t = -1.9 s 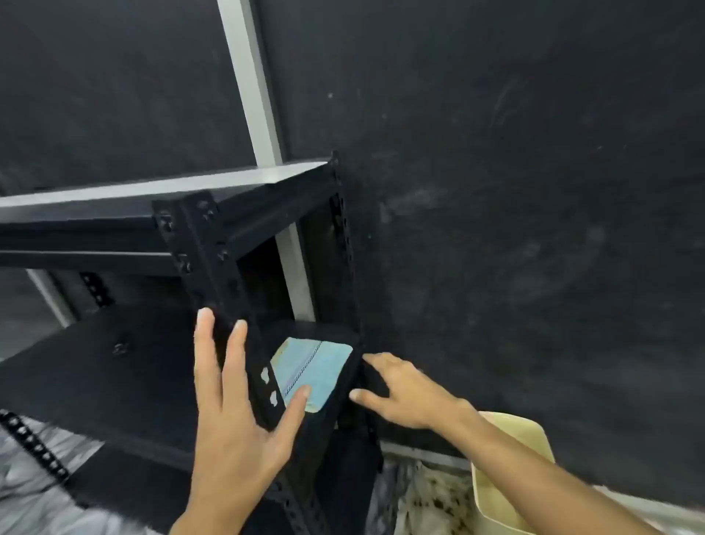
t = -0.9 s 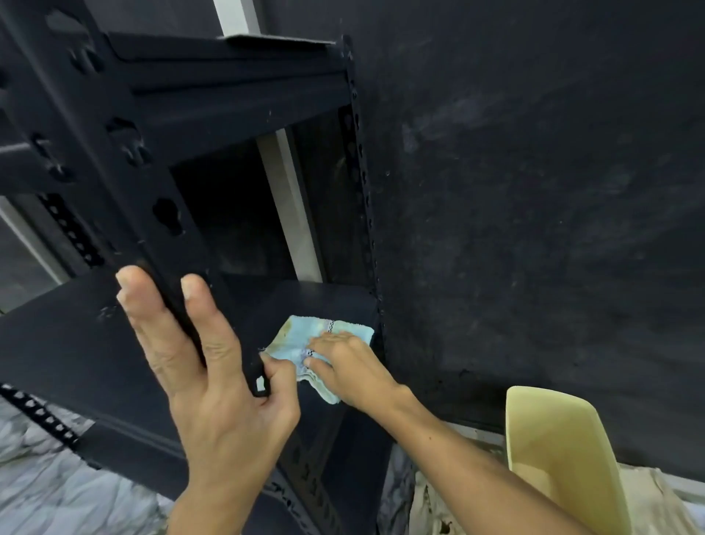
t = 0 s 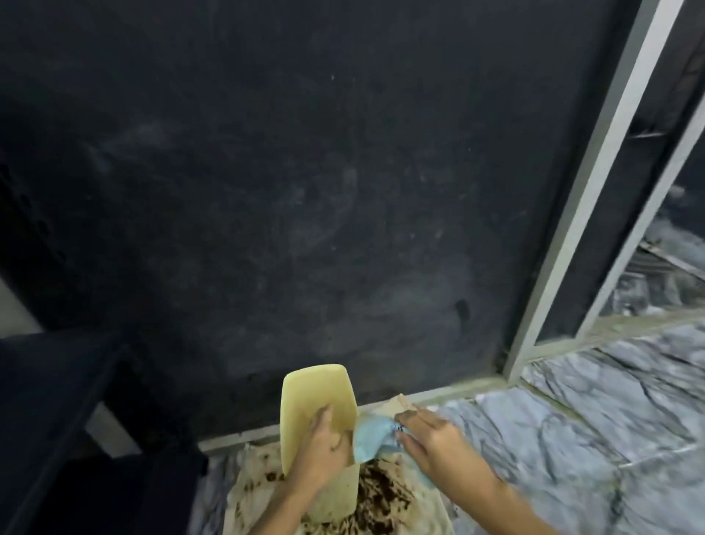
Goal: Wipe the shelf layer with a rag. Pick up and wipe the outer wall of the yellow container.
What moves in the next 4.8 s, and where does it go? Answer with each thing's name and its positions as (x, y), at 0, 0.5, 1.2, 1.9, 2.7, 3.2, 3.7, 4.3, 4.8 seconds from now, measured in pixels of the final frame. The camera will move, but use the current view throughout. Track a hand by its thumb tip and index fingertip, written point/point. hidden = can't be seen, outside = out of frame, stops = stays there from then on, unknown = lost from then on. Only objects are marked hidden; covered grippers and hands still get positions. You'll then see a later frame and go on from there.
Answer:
light blue rag: (380, 437) (400, 431) (359, 408) (323, 421) (337, 422) (351, 452) (344, 443) (323, 419) (315, 408)
yellow plastic container: (318, 436) (310, 438) (298, 461) (292, 463) (286, 467) (290, 465) (291, 465) (291, 469) (295, 472)
left hand: (350, 425)/(328, 400) (354, 444)/(347, 424) (298, 487)/(306, 472) (297, 479)/(308, 457) (291, 489)/(296, 468) (293, 488)/(300, 472) (296, 487)/(304, 469) (299, 487)/(303, 468) (303, 492)/(310, 457)
right hand: (401, 427)/(394, 415) (419, 442)/(415, 434) (373, 416)/(366, 417) (311, 445)/(314, 419) (336, 429)/(336, 415) (358, 467)/(362, 450) (336, 462)/(339, 442) (311, 433)/(313, 413) (297, 423)/(301, 399)

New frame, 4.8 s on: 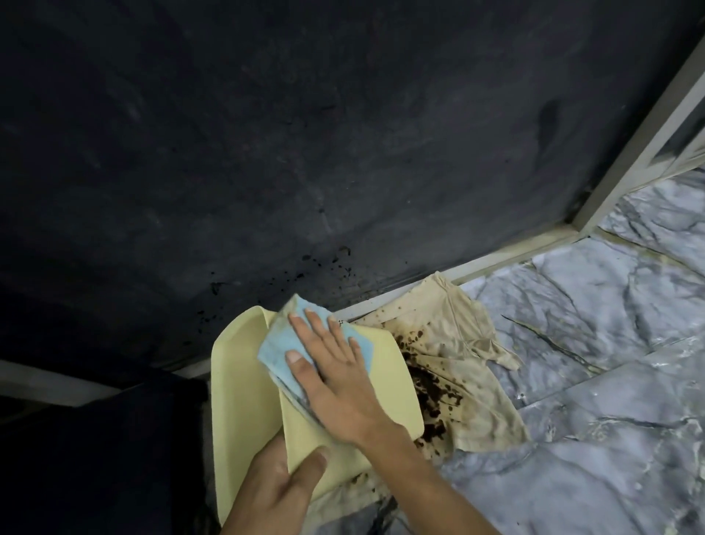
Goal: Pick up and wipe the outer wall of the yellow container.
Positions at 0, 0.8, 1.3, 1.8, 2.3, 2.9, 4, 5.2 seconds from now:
light blue rag: (310, 350) (380, 352) (382, 373) (404, 348) (306, 367) (299, 363) (405, 349) (406, 353)
yellow plastic container: (308, 408) (304, 404) (312, 389) (308, 418) (331, 401) (339, 398) (321, 407) (321, 426)
left hand: (322, 450)/(324, 396) (330, 458)/(328, 413) (300, 285)/(280, 289) (315, 390)/(316, 393) (326, 431)/(318, 411) (328, 435)/(336, 406) (333, 435)/(325, 435) (311, 380)/(290, 385)
right hand: (292, 353)/(293, 312) (374, 351)/(378, 329) (382, 358)/(382, 335) (387, 342)/(381, 317) (285, 364)/(269, 333) (267, 360)/(261, 321) (375, 334)/(378, 314) (416, 347)/(410, 328)

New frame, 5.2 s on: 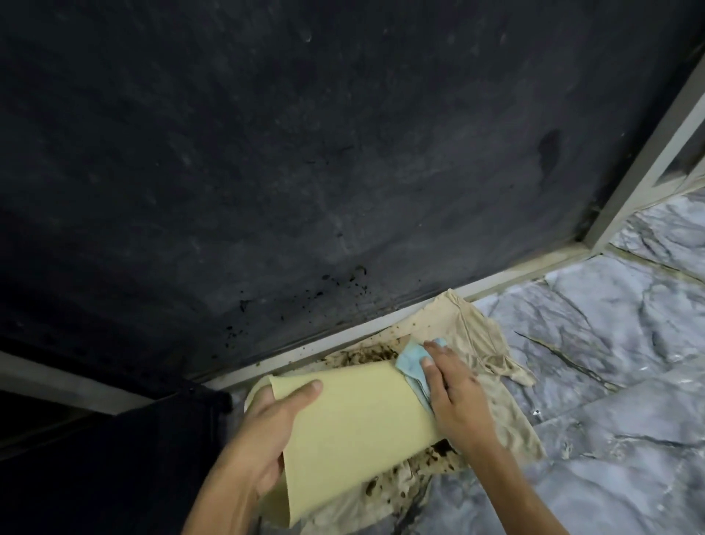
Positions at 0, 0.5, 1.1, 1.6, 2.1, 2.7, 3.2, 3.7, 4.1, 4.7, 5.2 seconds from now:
light blue rag: (420, 366) (346, 406) (369, 391) (348, 386) (355, 380) (340, 380) (413, 391) (395, 395) (427, 392) (358, 372) (411, 378)
yellow plastic container: (342, 432) (364, 422) (354, 418) (369, 420) (365, 419) (365, 424) (358, 426) (358, 429) (348, 428) (358, 427) (344, 418)
left hand: (333, 389)/(312, 394) (360, 477)/(346, 460) (356, 482)/(348, 467) (357, 470)/(357, 456) (363, 475)/(363, 465) (368, 490)/(367, 474) (365, 489)/(363, 468) (372, 500)/(364, 465) (360, 483)/(347, 459) (369, 483)/(365, 461) (313, 325)/(326, 359)
right hand: (429, 360)/(423, 342) (322, 406)/(306, 385) (343, 396)/(339, 361) (326, 381)/(320, 349) (334, 381)/(328, 348) (316, 385)/(311, 350) (393, 392)/(392, 362) (365, 402)/(361, 365) (413, 395)/(425, 367) (343, 380)/(343, 346) (407, 378)/(401, 354)

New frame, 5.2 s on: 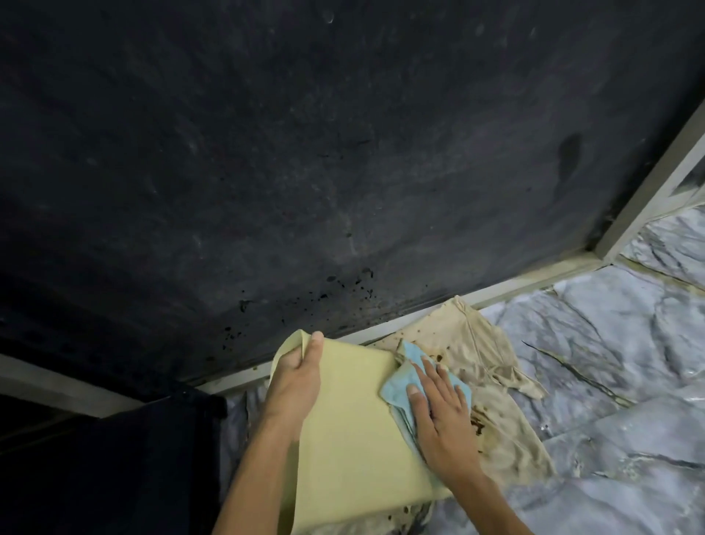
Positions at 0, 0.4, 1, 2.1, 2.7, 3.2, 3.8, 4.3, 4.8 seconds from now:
light blue rag: (419, 388) (405, 363) (386, 399) (409, 383) (370, 384) (426, 406) (385, 377) (439, 367) (450, 358)
yellow plastic container: (347, 430) (331, 398) (329, 411) (345, 424) (350, 426) (348, 442) (343, 412) (355, 402) (354, 419)
left hand: (317, 330)/(330, 366) (343, 414)/(360, 397) (318, 401)/(338, 391) (328, 423)/(349, 418) (336, 429)/(353, 426) outside (368, 440)/(389, 438) (356, 421)/(360, 399) (350, 420)/(355, 398)
right hand: (414, 389)/(408, 362) (403, 344)/(392, 316) (376, 401)/(361, 367) (387, 384)/(386, 345) (351, 378)/(346, 341) (398, 410)/(405, 367) (363, 379)/(360, 333) (445, 354)/(443, 335) (458, 354)/(451, 348)

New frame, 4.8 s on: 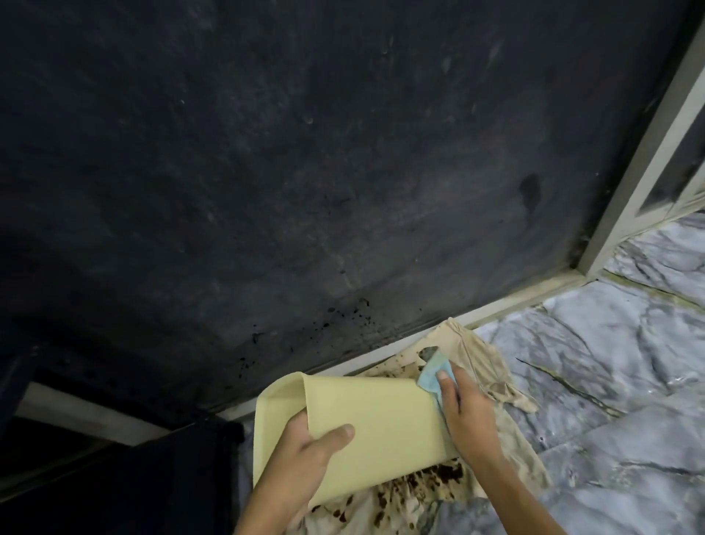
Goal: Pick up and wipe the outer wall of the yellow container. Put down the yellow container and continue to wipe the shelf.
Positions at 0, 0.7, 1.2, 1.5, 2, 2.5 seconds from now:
light blue rag: (437, 377) (426, 335) (422, 348) (322, 351) outside outside
yellow plastic container: (350, 434) (328, 404) (331, 411) (268, 454) stops
left hand: (347, 434)/(351, 415) (358, 452)/(379, 421) (352, 480)/(379, 445) outside/(191, 426) unknown
right hand: (443, 373)/(440, 368) (438, 329)/(430, 306) (432, 346)/(426, 322) (335, 346)/(327, 316) outside outside

